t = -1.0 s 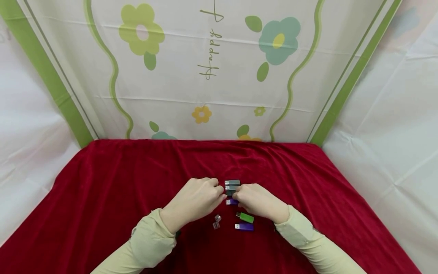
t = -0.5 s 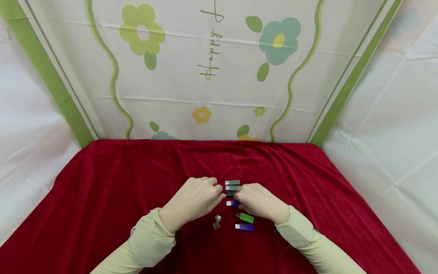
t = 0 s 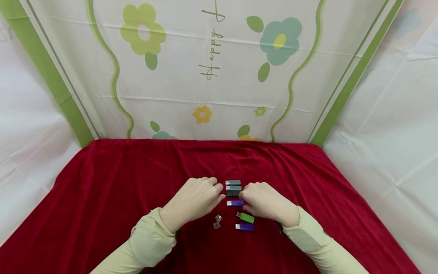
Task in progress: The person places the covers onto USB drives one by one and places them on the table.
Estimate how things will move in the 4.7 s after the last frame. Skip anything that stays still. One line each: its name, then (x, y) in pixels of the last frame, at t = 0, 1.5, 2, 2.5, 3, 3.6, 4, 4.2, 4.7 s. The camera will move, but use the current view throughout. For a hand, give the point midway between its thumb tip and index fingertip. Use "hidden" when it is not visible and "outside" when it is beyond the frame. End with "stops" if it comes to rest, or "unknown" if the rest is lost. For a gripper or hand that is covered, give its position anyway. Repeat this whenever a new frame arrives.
green USB drive: (246, 218) (243, 216) (244, 208) (247, 203) stops
left hand: (218, 198) (218, 201) (215, 203) (215, 211) (215, 217) (218, 221) (219, 222) (216, 221) (214, 220)
right hand: (247, 208) (249, 218) (250, 212) (254, 207) stops

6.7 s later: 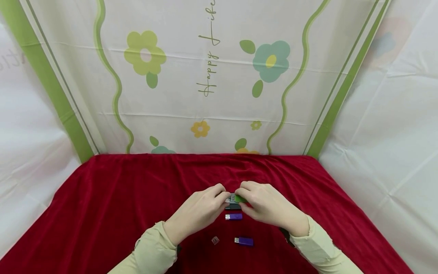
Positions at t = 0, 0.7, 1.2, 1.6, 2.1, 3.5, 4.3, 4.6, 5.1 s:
green USB drive: (239, 199) (238, 200) (237, 201) (236, 201) (236, 201) (232, 207) (231, 221) stops
clear USB cap: (229, 199) (230, 200) (230, 201) (229, 200) (229, 201) (228, 208) (227, 222) stops
left hand: (227, 203) (229, 204) (230, 204) (227, 203) (226, 204) (223, 214) (199, 226) (201, 229) (210, 232)
right hand: (240, 203) (240, 204) (238, 204) (238, 205) (237, 204) (238, 212) (239, 223) (240, 227) (245, 245)

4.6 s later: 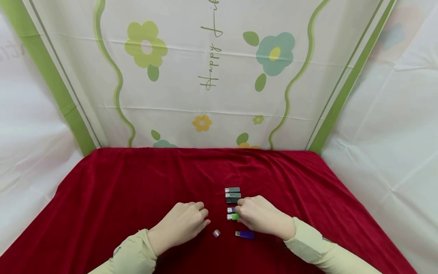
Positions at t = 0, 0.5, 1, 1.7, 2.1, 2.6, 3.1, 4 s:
purple USB drive: (245, 234) (242, 234) (242, 234) (244, 222) (243, 207) (242, 200) stops
left hand: (203, 224) (212, 227) (211, 228) (212, 227) (212, 227) (214, 238) (217, 242) (209, 241)
right hand: (241, 222) (246, 240) (249, 239) (250, 226) (247, 212) (245, 205) stops

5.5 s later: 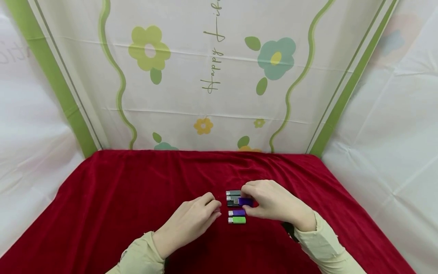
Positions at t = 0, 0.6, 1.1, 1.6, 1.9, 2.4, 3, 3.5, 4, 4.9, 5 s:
purple USB drive: (243, 202) (240, 203) (237, 207) (234, 209) (234, 209) (233, 209) (232, 208) stops
right hand: (245, 206) (243, 209) (240, 211) (237, 214) (237, 214) (235, 214) (233, 214) stops

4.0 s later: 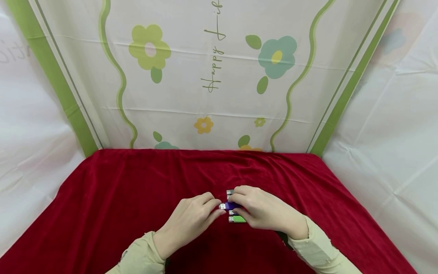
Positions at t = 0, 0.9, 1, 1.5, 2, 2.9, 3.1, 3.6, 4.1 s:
purple USB drive: (231, 206) (231, 206) (231, 206) (230, 209) (230, 210) (235, 217) (237, 222) (236, 227) (236, 227)
clear USB cap: (222, 206) (222, 207) (222, 207) (222, 209) (222, 210) (230, 218) (233, 223) (232, 228) (232, 227)
right hand: (234, 210) (233, 211) (233, 211) (233, 213) (233, 215) (243, 221) (245, 227) (242, 231) (244, 231)

